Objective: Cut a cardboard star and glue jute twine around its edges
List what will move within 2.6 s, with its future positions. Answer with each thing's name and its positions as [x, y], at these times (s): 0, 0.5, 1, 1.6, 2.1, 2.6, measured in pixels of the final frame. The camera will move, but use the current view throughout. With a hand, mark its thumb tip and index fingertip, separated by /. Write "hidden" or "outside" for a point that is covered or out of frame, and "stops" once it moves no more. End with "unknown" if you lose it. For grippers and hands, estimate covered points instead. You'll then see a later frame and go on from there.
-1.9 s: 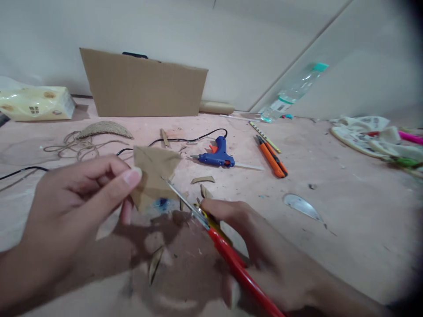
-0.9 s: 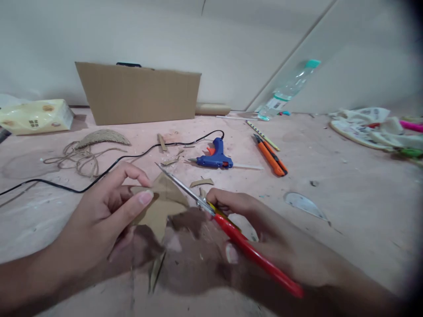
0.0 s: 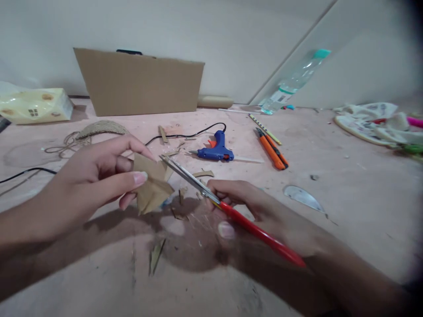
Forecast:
cardboard star: [152, 183] [150, 203] [155, 211] [152, 215] [148, 208] [151, 209]
red and yellow scissors: [221, 205] [231, 232] [230, 246] [226, 253] [215, 245] [216, 247]
left hand: [147, 172]/[149, 167] [150, 173]/[150, 178] [160, 188]/[160, 194] [162, 189]/[160, 194] [157, 184]/[157, 186] [160, 187]/[157, 189]
right hand: [199, 232]/[223, 218] [229, 271]/[204, 234] [221, 255]/[230, 258] [208, 279]/[228, 268] [192, 282]/[206, 271] [197, 280]/[230, 270]

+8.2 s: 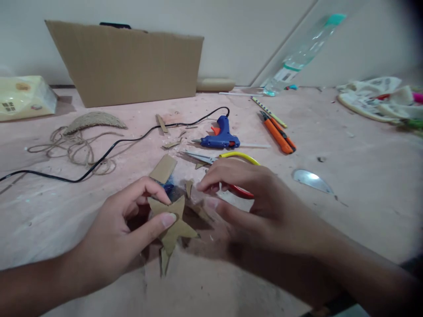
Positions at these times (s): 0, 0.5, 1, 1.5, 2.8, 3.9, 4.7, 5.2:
cardboard star: [172, 224] [173, 235] [175, 208] [173, 205] [173, 197] [172, 227] [169, 221] [160, 205]
left hand: [174, 212]/[160, 208] [181, 226]/[172, 222] [175, 202]/[156, 214] [171, 192]/[157, 201] [170, 233]/[145, 247] [178, 236]/[163, 241] [178, 230]/[165, 235] [170, 210]/[157, 217]
right hand: [204, 197]/[200, 200] [175, 234]/[189, 238] [175, 245]/[200, 246] [176, 235]/[197, 241] [192, 209]/[215, 237] [187, 261]/[226, 260] [174, 265]/[216, 264] [205, 186]/[203, 189]

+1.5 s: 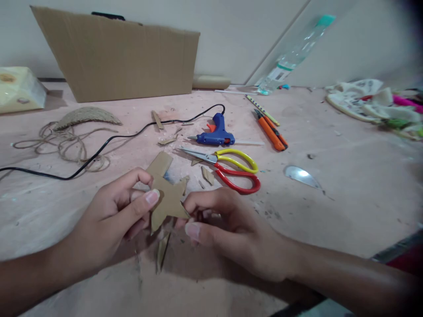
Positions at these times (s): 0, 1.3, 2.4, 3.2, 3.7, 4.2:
cardboard star: [169, 201] [170, 193] [168, 223] [165, 217] [156, 201] [157, 204]
left hand: [167, 188]/[153, 197] [166, 229]/[140, 244] [174, 232]/[159, 237] [174, 225]/[161, 231] [166, 207]/[153, 214] [171, 206]/[146, 201]
right hand: [172, 230]/[193, 236] [188, 205]/[211, 232] [183, 257]/[221, 254] [170, 260]/[211, 258] [201, 182]/[200, 186] [225, 175]/[222, 156]

